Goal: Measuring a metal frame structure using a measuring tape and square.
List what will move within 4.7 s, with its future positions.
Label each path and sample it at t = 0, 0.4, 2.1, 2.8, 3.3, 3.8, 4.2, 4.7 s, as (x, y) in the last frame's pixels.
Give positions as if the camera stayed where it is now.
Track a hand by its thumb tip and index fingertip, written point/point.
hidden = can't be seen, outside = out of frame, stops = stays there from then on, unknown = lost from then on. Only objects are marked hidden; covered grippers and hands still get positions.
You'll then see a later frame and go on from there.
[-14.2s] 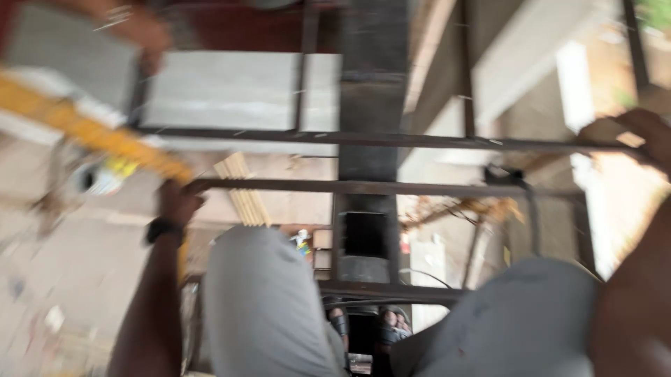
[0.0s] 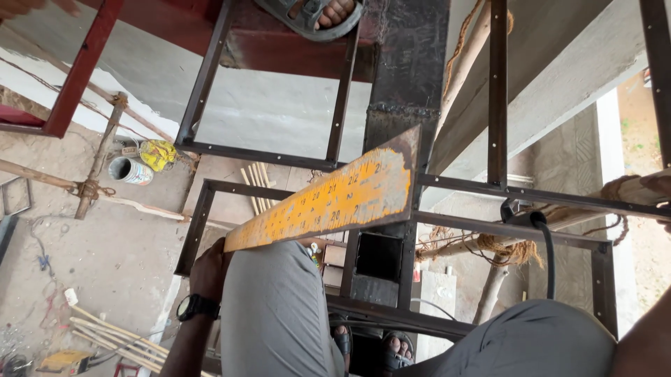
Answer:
yellow metal try square: (320, 206) (320, 210) hidden hidden (115, 258) (146, 203) (415, 6) outside
dark rectangular metal frame with crossbars: hidden (420, 181) (394, 176) (396, 176) (402, 182) (415, 181) (430, 180) (461, 183)

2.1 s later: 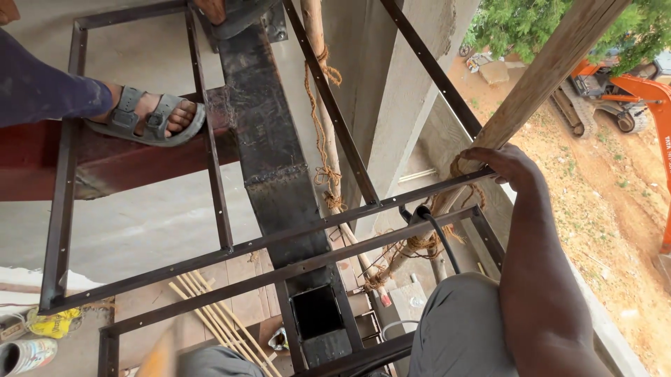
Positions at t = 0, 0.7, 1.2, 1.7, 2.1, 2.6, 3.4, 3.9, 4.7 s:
yellow metal try square: hidden hidden outside outside (214, 110) (429, 84) (606, 155) (616, 154) (612, 169)
dark rectangular metal frame with crossbars: (304, 228) (305, 228) (317, 229) (331, 221) (337, 217) (330, 221) (332, 214) (325, 216) (320, 217)
right hand: (467, 155)/(475, 154) (470, 156)/(478, 162) (476, 156)/(490, 164) (486, 156)/(490, 156) (481, 165)/(502, 162) (417, 243)/(416, 207) (548, 227)/(548, 227) (513, 203)/(511, 205) (513, 262)/(513, 264)

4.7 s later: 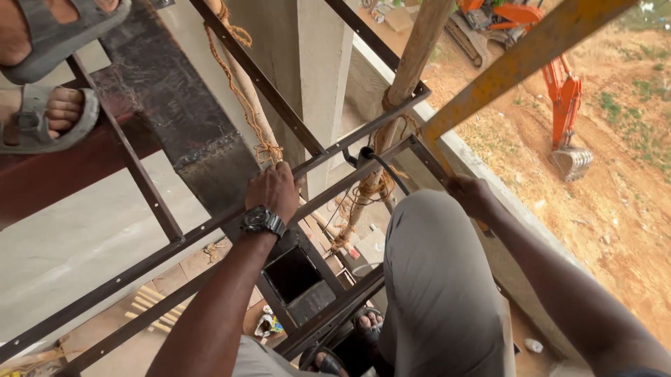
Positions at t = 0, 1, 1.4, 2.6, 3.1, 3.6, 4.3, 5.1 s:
yellow metal try square: (498, 79) (428, 77) (438, 72) (460, 69) (456, 83) (443, 89) (445, 94) (439, 94)
right hand: (445, 186)/(446, 188) (433, 175)/(442, 188) (435, 169)/(441, 183) (440, 176)/(446, 181) (440, 175)/(447, 178) (441, 171)/(451, 185) (443, 169)/(461, 188) (440, 166)/(455, 172)

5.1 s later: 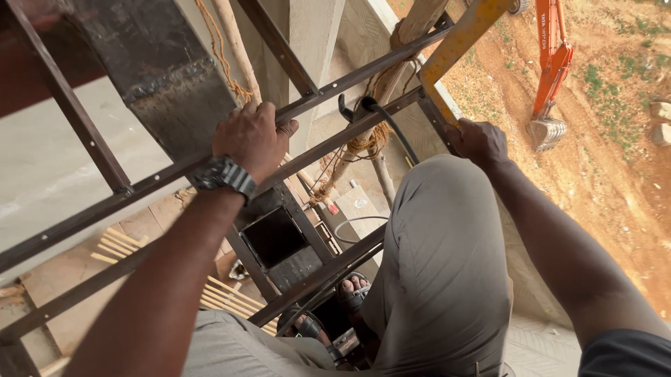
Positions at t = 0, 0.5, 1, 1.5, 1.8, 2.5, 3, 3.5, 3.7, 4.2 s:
yellow metal try square: (457, 42) (457, 46) (454, 52) (455, 50) (454, 51) (457, 46) (459, 43) (469, 39) (472, 38) (463, 38)
dark rectangular metal frame with crossbars: (220, 149) (230, 145) (233, 147) (233, 149) (236, 147) (233, 145) (238, 145) (241, 144) (241, 145) (234, 147)
left hand: (293, 123)/(266, 121) (289, 121)/(259, 133) (279, 142)/(249, 146) (292, 135)/(257, 137) (296, 131)/(257, 135) (294, 131)/(258, 139) (294, 133)/(258, 139) (299, 133)/(262, 146) (296, 132)/(259, 142) (292, 131)/(256, 139)

